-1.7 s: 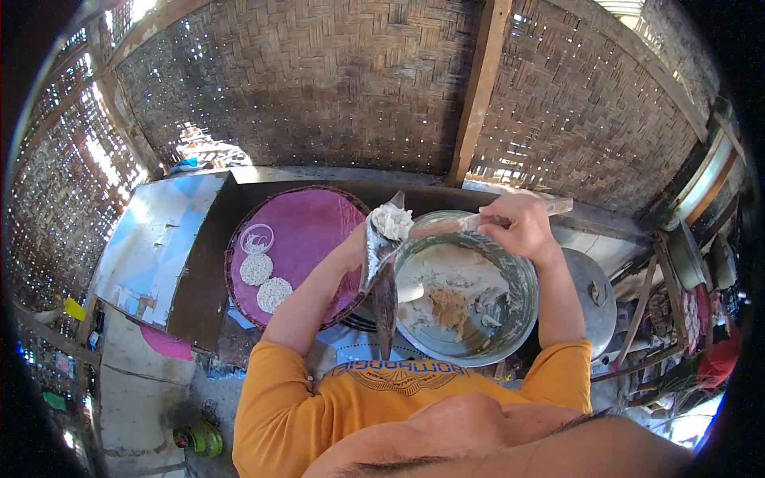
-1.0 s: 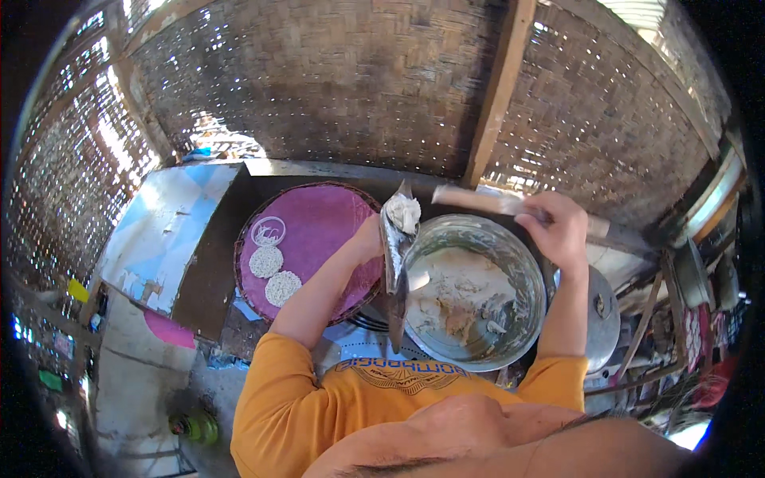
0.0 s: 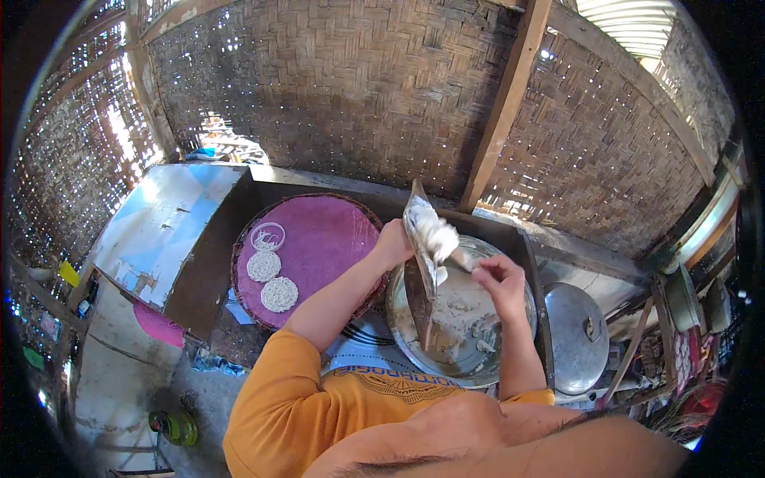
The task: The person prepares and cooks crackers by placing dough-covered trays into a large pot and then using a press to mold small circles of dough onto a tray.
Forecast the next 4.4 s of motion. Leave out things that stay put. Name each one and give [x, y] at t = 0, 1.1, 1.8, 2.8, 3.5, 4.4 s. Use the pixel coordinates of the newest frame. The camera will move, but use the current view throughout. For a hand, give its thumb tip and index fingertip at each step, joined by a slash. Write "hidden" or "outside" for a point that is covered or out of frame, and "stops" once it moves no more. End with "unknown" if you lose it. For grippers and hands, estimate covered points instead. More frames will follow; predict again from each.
wooden dough press with metal barrel: [422, 235] [254, 322] [210, 342] [180, 254] [211, 232] [228, 231]
wooden press handle with white plunger: [420, 296] [350, 382] [231, 306] [170, 249] [229, 219] [242, 207]
wooden spatula: [466, 261] hidden hidden [369, 315] hidden hidden
left hand: [428, 240]/[431, 230] [297, 351]/[289, 329] [221, 356]/[211, 324] [170, 245]/[187, 234] [219, 245]/[219, 219] [196, 176]/[212, 164]
right hand: [479, 269]/[483, 265] [408, 365]/[325, 369] [229, 343]/[237, 278] [320, 263]/[345, 235] [296, 255]/[314, 236] [265, 213]/[265, 246]

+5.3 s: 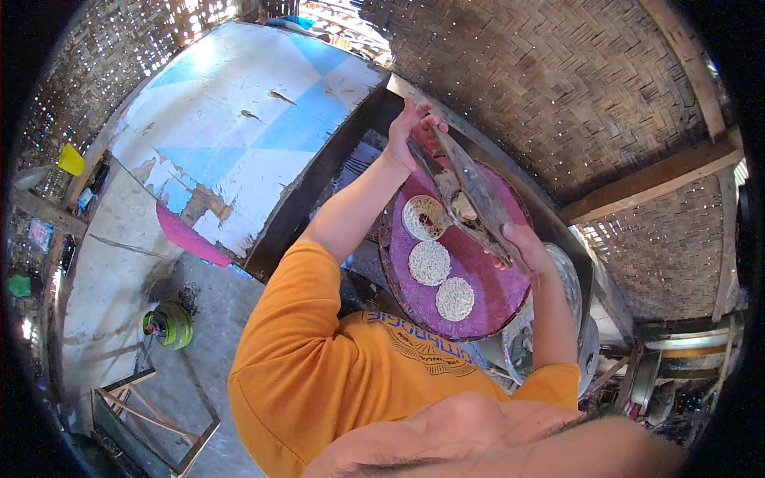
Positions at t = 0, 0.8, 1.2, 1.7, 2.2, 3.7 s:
wooden dough press with metal barrel: [454, 201] [459, 211] [408, 179] [349, 250] [370, 305] [475, 339]
wooden press handle with white plunger: [480, 197] [486, 203] [432, 184] [315, 234] [330, 308] [493, 341]
white ring mold: [424, 217] [424, 217] [431, 220] [439, 223] [517, 297] [474, 306]
left hand: [401, 99]/[430, 105] [409, 91]/[451, 104] [427, 205]/[426, 176] [312, 213]/[345, 205] [334, 285]/[380, 269] [495, 348]/[493, 325]
right hand: [506, 225]/[489, 240] [512, 245]/[491, 252] [472, 218]/[463, 213] [468, 225]/[472, 224] [544, 301]/[546, 304] [536, 380]/[523, 361]

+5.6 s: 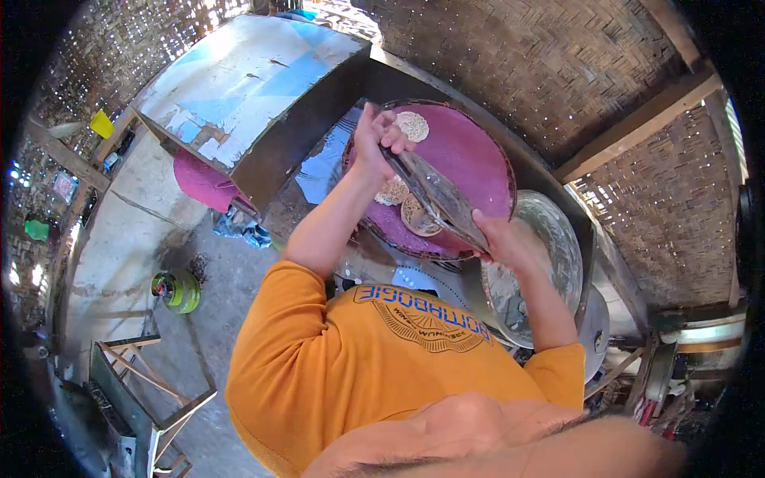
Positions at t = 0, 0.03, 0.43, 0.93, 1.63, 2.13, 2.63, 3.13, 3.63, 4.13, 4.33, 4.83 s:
wooden dough press with metal barrel: [426, 201] [424, 199] [463, 207] [511, 313] [553, 295] [502, 167] [505, 169] [508, 171] [469, 177] [529, 244] [528, 232] [514, 214]
wooden press handle with white plunger: [442, 197] [441, 195] [479, 187] [527, 308] [547, 242] [555, 200] [533, 207] [531, 212] [507, 228] [494, 278] [490, 271] [485, 269]
wooden spatula: hidden hidden hidden hidden hidden [522, 290] [558, 282] [548, 285] [544, 296] [598, 260] [631, 240] [651, 248]
left hand: [365, 104]/[394, 114] [361, 101]/[391, 110] [445, 220]/[449, 185] [490, 311]/[491, 300] [540, 304]/[550, 287] [517, 168]/[515, 163] [518, 178]/[503, 167] [518, 186]/[503, 170] [499, 185]/[488, 172] [530, 250]/[540, 226] [527, 241]/[537, 217] [522, 218]/[527, 201]
right hand: [477, 214]/[472, 242] [474, 213]/[468, 240] [496, 231]/[471, 240] [541, 329]/[561, 301] [605, 325]/[619, 308] [527, 289]/[534, 282] [566, 292]/[561, 285] [556, 294]/[550, 286] [560, 305]/[557, 299] [612, 276]/[607, 259] [623, 254]/[626, 236] [649, 258]/[657, 252]

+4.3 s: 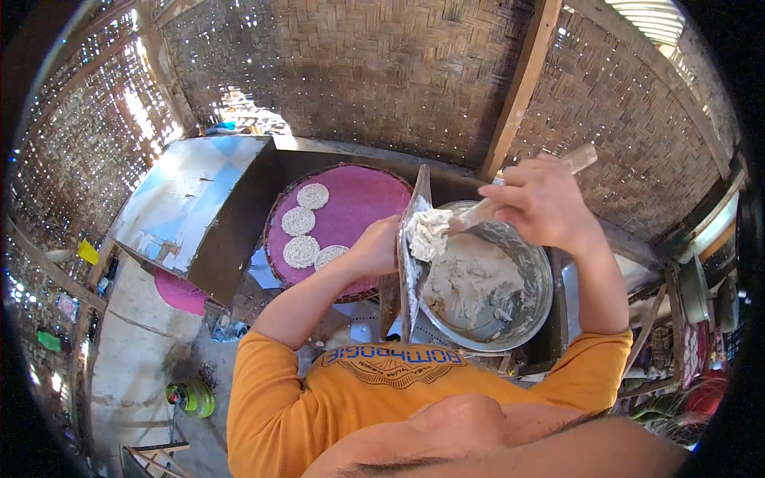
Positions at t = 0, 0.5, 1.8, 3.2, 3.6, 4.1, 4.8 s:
wooden dough press with metal barrel: [414, 251] [396, 241] [439, 235] [419, 231] [428, 237] [427, 224] [439, 235]
wooden press handle with white plunger: [390, 301] [390, 301] [419, 291] [416, 298] [405, 295] [417, 285] [422, 294]
wooden spatula: [502, 201] [518, 193] [506, 207] [514, 197] [494, 200] [482, 232] [479, 224]
left hand: [415, 259]/[418, 233] [404, 241]/[405, 223] [447, 236]/[445, 219] [428, 233]/[430, 215] [434, 240]/[432, 227] [431, 230]/[425, 209] [434, 237]/[435, 222]
right hand: [501, 220]/[493, 200] [527, 205]/[531, 193] [517, 217]/[524, 209] [537, 213]/[543, 200] [501, 222]/[508, 215] [496, 255]/[500, 249] [487, 242]/[495, 239]

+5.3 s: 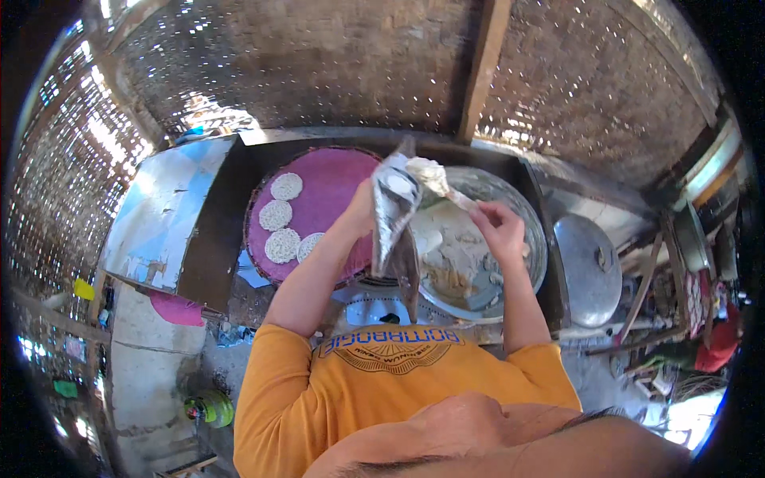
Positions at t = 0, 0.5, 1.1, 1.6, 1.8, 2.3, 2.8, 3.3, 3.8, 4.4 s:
wooden dough press with metal barrel: [393, 201] [291, 157] [283, 228] [280, 205] [267, 200] [257, 235] [280, 232] [265, 231] [269, 194] [216, 236]
wooden press handle with white plunger: [406, 269] [365, 225] [353, 202] [284, 189] [287, 178] [274, 196] [292, 207] [278, 214] [282, 171] [191, 247]
wooden spatula: [464, 202] [515, 288] stops
left hand: [401, 182]/[411, 173] [318, 176]/[317, 159] [308, 255]/[310, 217] [294, 232]/[290, 205] [282, 222]/[278, 195] [206, 208]/[222, 140] [235, 177]/[254, 173] [225, 182]/[242, 179] [267, 210]/[277, 180] [224, 222]/[220, 217]
right hand: [480, 215]/[486, 209] [478, 236]/[464, 220] [356, 218]/[354, 180] [283, 248]/[287, 178] [298, 232]/[308, 197] [326, 221]/[319, 244] [324, 223]/[328, 237] [296, 232]/[312, 236] [290, 201]/[307, 201] [322, 229]/[331, 228]

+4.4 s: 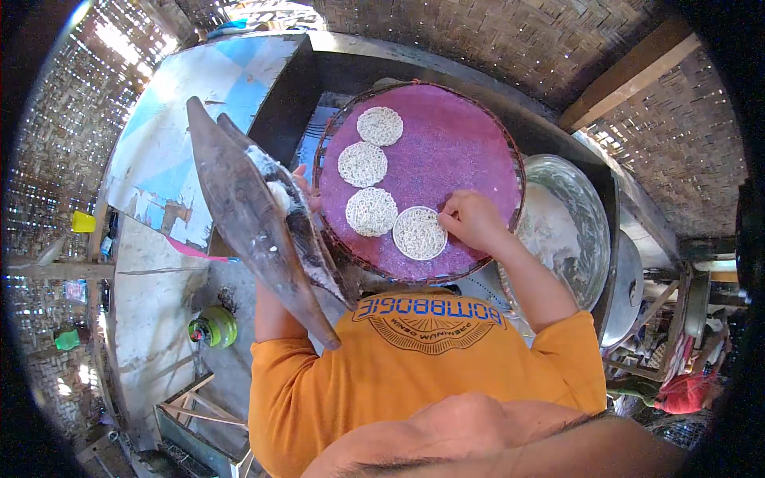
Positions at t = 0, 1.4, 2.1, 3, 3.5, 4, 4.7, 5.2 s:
wooden dough press with metal barrel: [290, 209] [341, 173] [406, 195] [405, 192] [399, 196] [352, 161] [278, 245] [280, 248]
wooden press handle with white plunger: [249, 225] [388, 152] [445, 168] [426, 175] [417, 180] [383, 156] [245, 246] [248, 247]
white ring mold: [420, 233] hidden [383, 211] [383, 211] [383, 211] [396, 200] [413, 188] [413, 194]
left hand: [308, 191]/[298, 178] [353, 183]/[347, 158] [317, 89]/[348, 103] [316, 95]/[336, 121] [306, 98]/[331, 125] [387, 173]/[378, 141] [239, 223]/[263, 201] [230, 229]/[268, 211]
right hand: [443, 219]/[451, 218] [428, 210]/[393, 214] [486, 173]/[464, 219] [461, 192]/[465, 223] [452, 201]/[458, 226] [446, 166]/[433, 187] [443, 186]/[448, 182] [442, 194]/[447, 188]

